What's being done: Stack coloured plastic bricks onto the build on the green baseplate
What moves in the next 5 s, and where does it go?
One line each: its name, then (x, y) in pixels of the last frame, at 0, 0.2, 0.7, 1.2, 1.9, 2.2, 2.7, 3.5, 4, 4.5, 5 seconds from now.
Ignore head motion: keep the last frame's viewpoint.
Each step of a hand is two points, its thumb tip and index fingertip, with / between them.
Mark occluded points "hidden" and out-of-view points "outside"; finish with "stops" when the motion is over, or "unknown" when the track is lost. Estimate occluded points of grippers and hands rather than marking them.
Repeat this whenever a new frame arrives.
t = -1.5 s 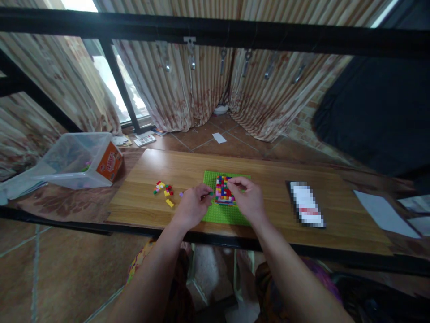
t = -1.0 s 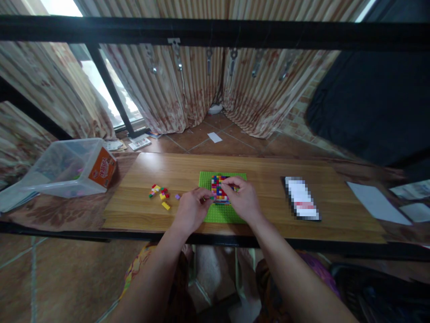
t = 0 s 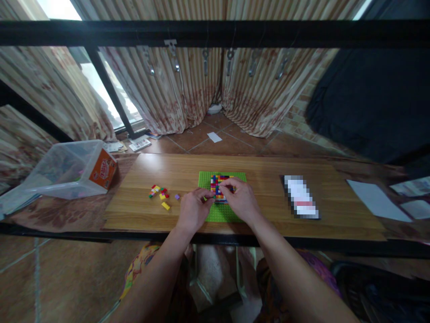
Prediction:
small red brick: hidden hidden hidden hidden hidden hidden hidden (167, 196) (189, 193) (211, 196) (212, 194)
left hand: (212, 199)/(216, 198) (212, 199)/(216, 198) (211, 199)/(213, 201) (211, 199)/(212, 200) (211, 200)/(212, 201) (211, 199)/(212, 202) (211, 199)/(212, 202) (165, 200)/(168, 197) (187, 195)/(191, 196) (207, 200)/(212, 201) (210, 199)/(213, 198)
right hand: (222, 186)/(218, 189) (221, 187)/(218, 190) (220, 189)/(217, 191) (216, 193)/(215, 191) (216, 192)/(215, 192) (215, 193)/(215, 192) (214, 193)/(214, 193) (220, 188)/(218, 191) (227, 183)/(225, 185) (225, 184)/(222, 186) (221, 187)/(219, 188)

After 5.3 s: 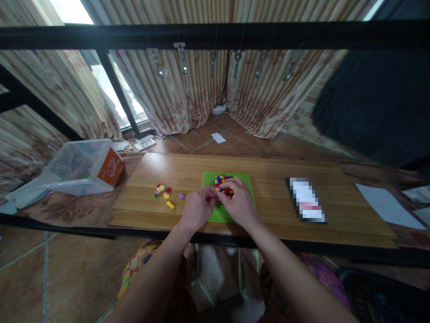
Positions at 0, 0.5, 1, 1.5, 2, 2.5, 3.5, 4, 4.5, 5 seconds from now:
left hand: (212, 199)/(217, 195) (212, 200)/(217, 193) (212, 200)/(216, 193) (211, 187)/(211, 181) (218, 184)/(217, 177) (218, 187)/(216, 179) (222, 184)/(222, 183) (222, 181)/(220, 181) (221, 186)/(219, 177) (220, 187)/(219, 178)
right hand: (219, 192)/(218, 190) (220, 193)/(217, 190) (219, 193)/(218, 188) (236, 177)/(235, 176) (233, 180)/(233, 176) (233, 182)/(234, 178) (231, 179)/(227, 179) stops

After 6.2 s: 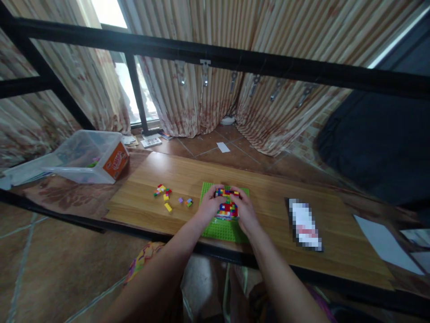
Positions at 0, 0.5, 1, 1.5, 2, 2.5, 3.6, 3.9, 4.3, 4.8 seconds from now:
left hand: (224, 200)/(224, 189) (223, 207)/(226, 185) (224, 207)/(226, 187) (223, 206)/(225, 187) (217, 208)/(225, 186) (218, 209)/(225, 187) (223, 210)/(224, 184) (223, 208)/(223, 185) (230, 198)/(219, 180) (202, 196)/(201, 187)
right hand: (231, 194)/(231, 188) (230, 207)/(231, 186) (230, 207)/(231, 186) (229, 206)/(231, 185) (228, 209)/(231, 184) (229, 209)/(230, 184) (227, 208)/(231, 183) (226, 198)/(232, 185) (231, 195)/(236, 185) (243, 191)/(242, 187)

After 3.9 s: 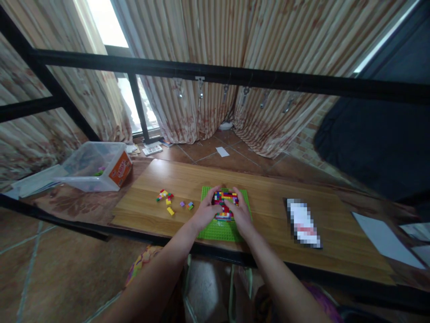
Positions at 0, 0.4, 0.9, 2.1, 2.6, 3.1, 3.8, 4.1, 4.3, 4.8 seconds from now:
small white brick: hidden hidden hidden hidden hidden (205, 192) (230, 191) (229, 191) (233, 188) (222, 189)
small yellow brick: hidden hidden hidden hidden hidden (202, 192) (227, 190) (225, 189) (203, 178) (210, 186)
pile of loose coloured bricks: (165, 196) (165, 196) (165, 196) (167, 196) (183, 199) stops
left hand: (223, 210)/(222, 188) (229, 200)/(219, 184) (203, 199)/(202, 191) (165, 202)/(170, 193) (180, 200)/(185, 200) (204, 195)/(203, 194) (229, 195)/(227, 196) (227, 193)/(224, 194) (209, 181)/(205, 184) (214, 188)/(211, 191)
right hand: (226, 200)/(231, 187) (230, 198)/(234, 188) (241, 193)/(240, 189) (234, 195)/(233, 193) (233, 196)/(232, 193) (230, 194)/(229, 190) (230, 192)/(226, 195) (230, 191)/(227, 193) (232, 189)/(231, 190) (222, 189)/(220, 189)

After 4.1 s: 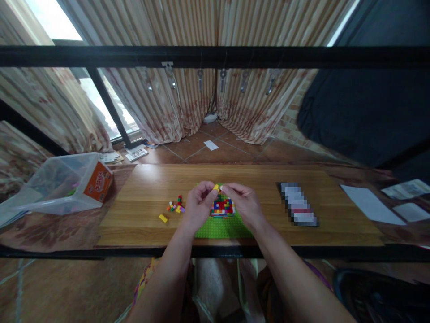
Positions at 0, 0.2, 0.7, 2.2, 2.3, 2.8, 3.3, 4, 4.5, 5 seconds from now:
small yellow brick: (216, 187) (191, 179) (201, 185) (206, 187) (207, 187) (206, 186) (211, 186) (201, 191) (207, 194) (208, 196)
left hand: (219, 190)/(216, 192) (198, 181)/(195, 184) (206, 187)/(203, 190) (207, 190)/(207, 192) (207, 191)/(207, 193) (206, 190)/(207, 190) (214, 190)/(212, 189) (202, 192)/(203, 189) (204, 197)/(211, 189) (207, 199)/(214, 191)
right hand: (222, 187)/(220, 190) (225, 185)/(223, 185) (214, 186)/(213, 186) (210, 188)/(207, 191) (210, 188)/(207, 191) (216, 182)/(211, 182) (213, 184)/(209, 186) (217, 184)/(215, 186) (213, 187)/(210, 189) (212, 188)/(210, 191)

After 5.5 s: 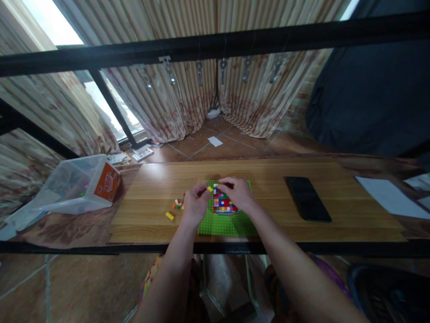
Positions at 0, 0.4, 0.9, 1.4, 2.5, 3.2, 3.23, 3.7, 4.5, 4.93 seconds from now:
small yellow brick: (210, 189) (214, 184) (216, 183) (207, 183) (208, 186) (217, 184) (218, 184) (219, 182) (222, 184) (228, 181)
small pink brick: hidden hidden hidden hidden hidden hidden hidden hidden (220, 187) (205, 184)
left hand: (211, 192)/(211, 184) (216, 188)/(212, 178) (220, 186)/(217, 186) (212, 184)/(208, 186) (212, 187)/(210, 189) (220, 187)/(215, 182) (221, 187)/(216, 182) (222, 186)/(217, 182) (224, 188)/(218, 183) (210, 186)/(207, 183)
right hand: (218, 185)/(217, 184) (219, 180)/(216, 183) (217, 184)/(215, 188) (227, 179)/(224, 181) (219, 185)/(217, 188) (221, 181)/(218, 183) (220, 181)/(217, 183) (219, 184)/(218, 185) (222, 184)/(220, 186) (228, 180)/(227, 181)

